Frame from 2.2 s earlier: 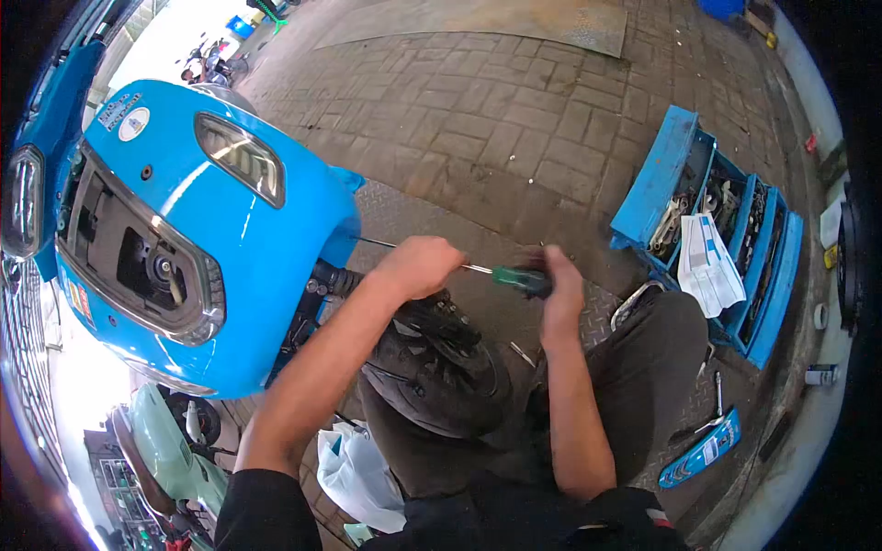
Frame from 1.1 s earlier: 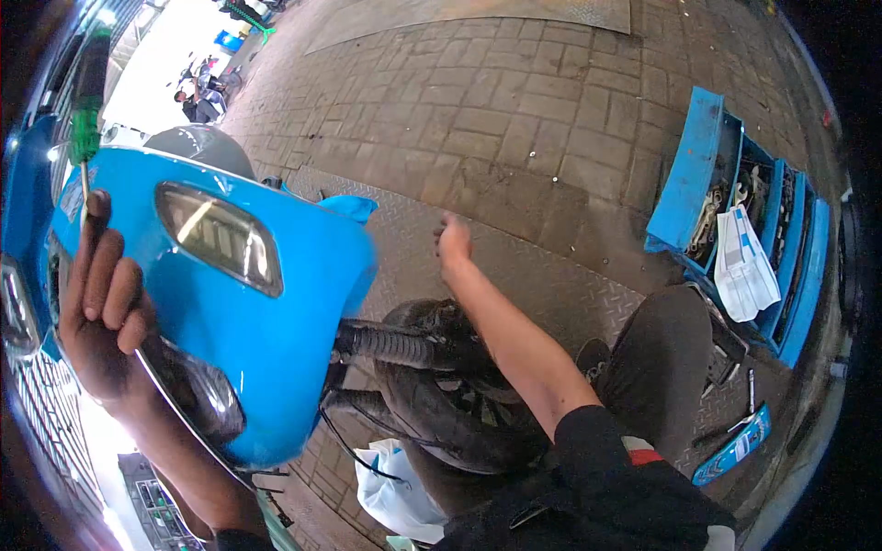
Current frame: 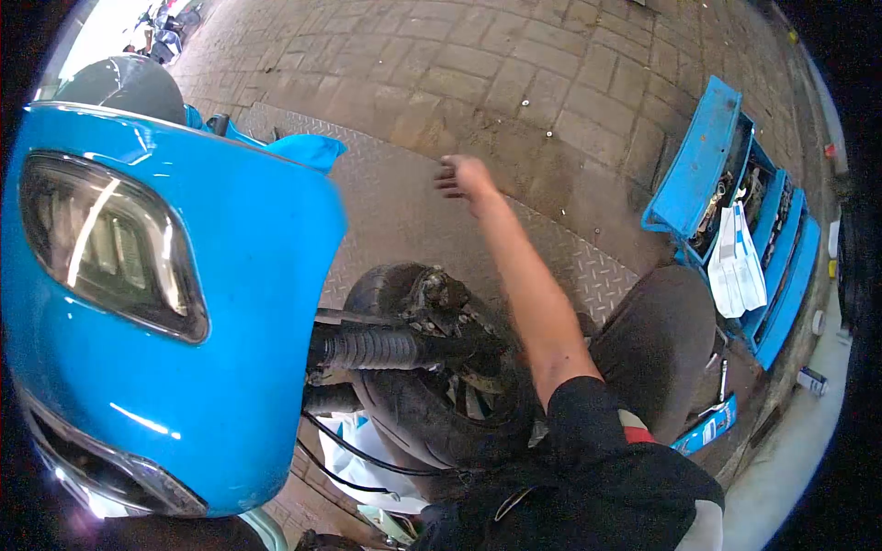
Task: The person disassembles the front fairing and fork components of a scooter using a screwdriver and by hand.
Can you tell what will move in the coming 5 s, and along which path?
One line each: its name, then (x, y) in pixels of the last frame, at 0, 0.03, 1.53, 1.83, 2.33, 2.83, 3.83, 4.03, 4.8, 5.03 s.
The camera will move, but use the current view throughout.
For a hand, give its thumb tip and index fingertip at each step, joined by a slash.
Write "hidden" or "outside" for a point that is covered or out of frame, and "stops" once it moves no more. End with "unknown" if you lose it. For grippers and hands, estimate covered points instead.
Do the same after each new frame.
long screwdriver with green and black handle: hidden hidden hidden hidden hidden hidden hidden hidden (539, 332) (514, 330)
right hand: (446, 159)/(439, 166) (458, 163)/(455, 168) (476, 140)/(477, 148) (351, 137)/(358, 143) (369, 136)/(379, 150) (370, 136)/(379, 144) (454, 78)/(408, 90) unknown

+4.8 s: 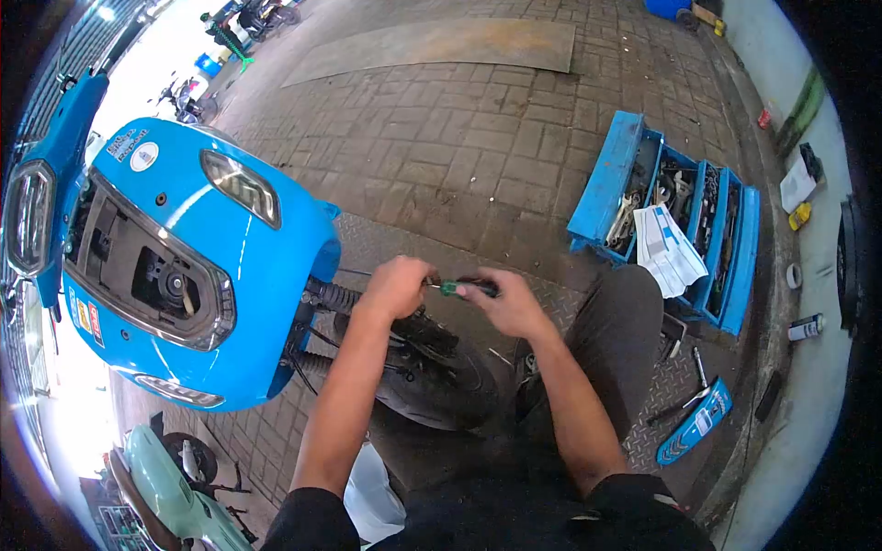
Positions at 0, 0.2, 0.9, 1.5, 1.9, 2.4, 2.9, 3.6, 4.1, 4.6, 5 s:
left hand: (425, 285)/(433, 278) (415, 296)/(424, 294) (427, 290)/(435, 285) (426, 290)/(435, 285) (424, 291)/(433, 283) (425, 290)/(433, 280) (426, 293)/(434, 283) (426, 289)/(433, 281) (425, 291)/(434, 282) stops
right hand: (466, 286)/(476, 282) (450, 300)/(457, 295) (463, 291)/(466, 288) (463, 293)/(465, 288) (462, 299)/(466, 288) (464, 299)/(474, 280) (460, 304)/(463, 294) (461, 304)/(465, 294) (461, 304)/(465, 294) (466, 295)/(469, 299) (458, 311)/(468, 294)

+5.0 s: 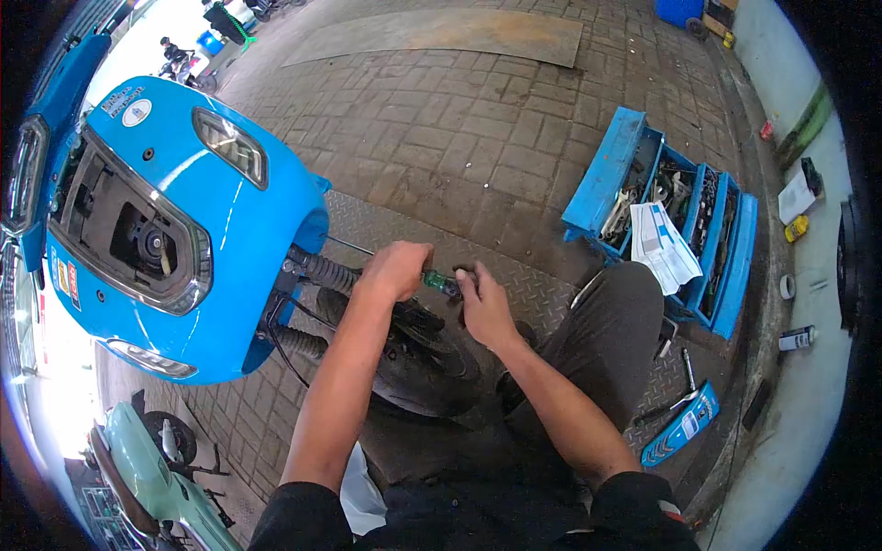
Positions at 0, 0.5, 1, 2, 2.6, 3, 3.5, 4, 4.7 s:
long screwdriver with green and black handle: (433, 278) (434, 273) (435, 273) (373, 155) (207, 122) (219, 184) (263, 161) (280, 155) (326, 121)
left hand: (408, 273)/(418, 265) (410, 271)/(419, 265) (411, 271)/(421, 263) (366, 178)/(362, 157) (206, 90)/(217, 92) (218, 164)/(213, 199) (264, 121)/(229, 84) (277, 116)/(244, 108) (331, 140)/(329, 107)
right hand: (446, 290)/(457, 274) (449, 277)/(462, 252) (448, 286)/(462, 254) (509, 192)/(487, 196) (364, 197)/(358, 208) (345, 198)/(342, 208) (404, 229)/(403, 236) (414, 244)/(414, 233) (446, 213)/(452, 212)

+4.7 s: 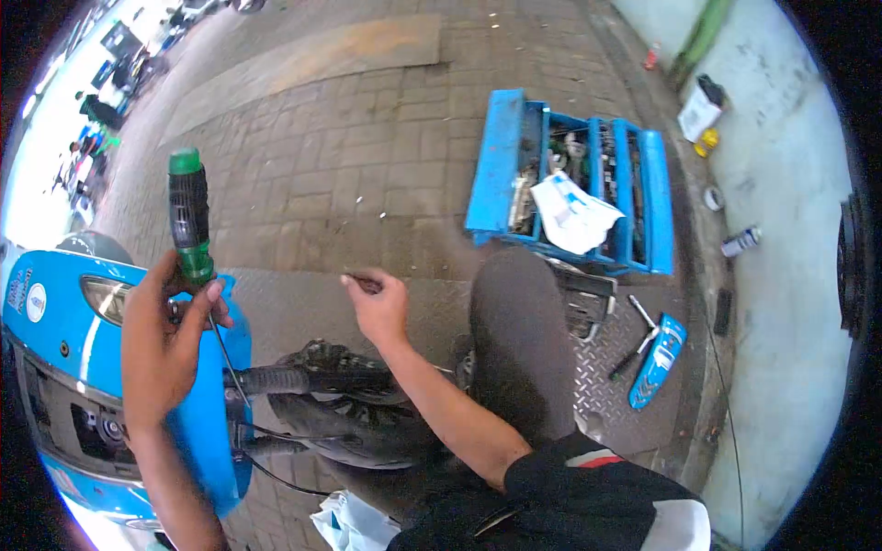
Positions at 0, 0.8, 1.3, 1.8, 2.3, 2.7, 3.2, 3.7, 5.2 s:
long screwdriver with green and black handle: (197, 269) outside (412, 527) (375, 517) (412, 404) (393, 186) (388, 34) (224, 24) (33, 201)
left hand: (210, 290)/(194, 250) outside (354, 549)/(337, 527) unknown
right hand: (350, 280)/(356, 275) (566, 304)/(567, 290) (463, 519)/(428, 501) (515, 408)/(473, 392) (505, 385)/(477, 351) (430, 196)/(469, 170) (385, 24)/(391, 43) (220, 18)/(242, 18) (24, 191)/(31, 209)

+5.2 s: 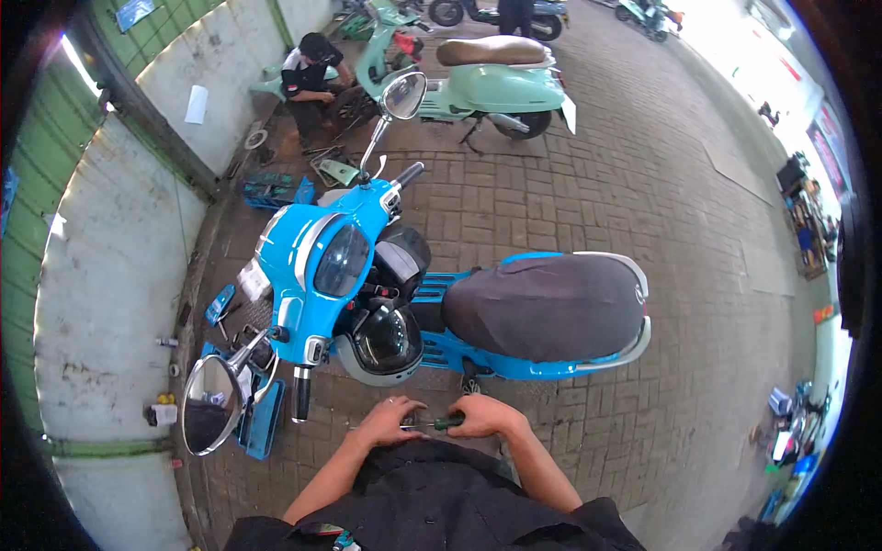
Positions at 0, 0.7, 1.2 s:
long screwdriver with green and black handle: (441, 423) (394, 475) (427, 484)
left hand: (422, 429)/(420, 408) (399, 483)/(401, 494) (424, 503)/(429, 510)
right hand: (451, 435)/(454, 418) (389, 288)/(390, 275) (397, 284)/(397, 271)

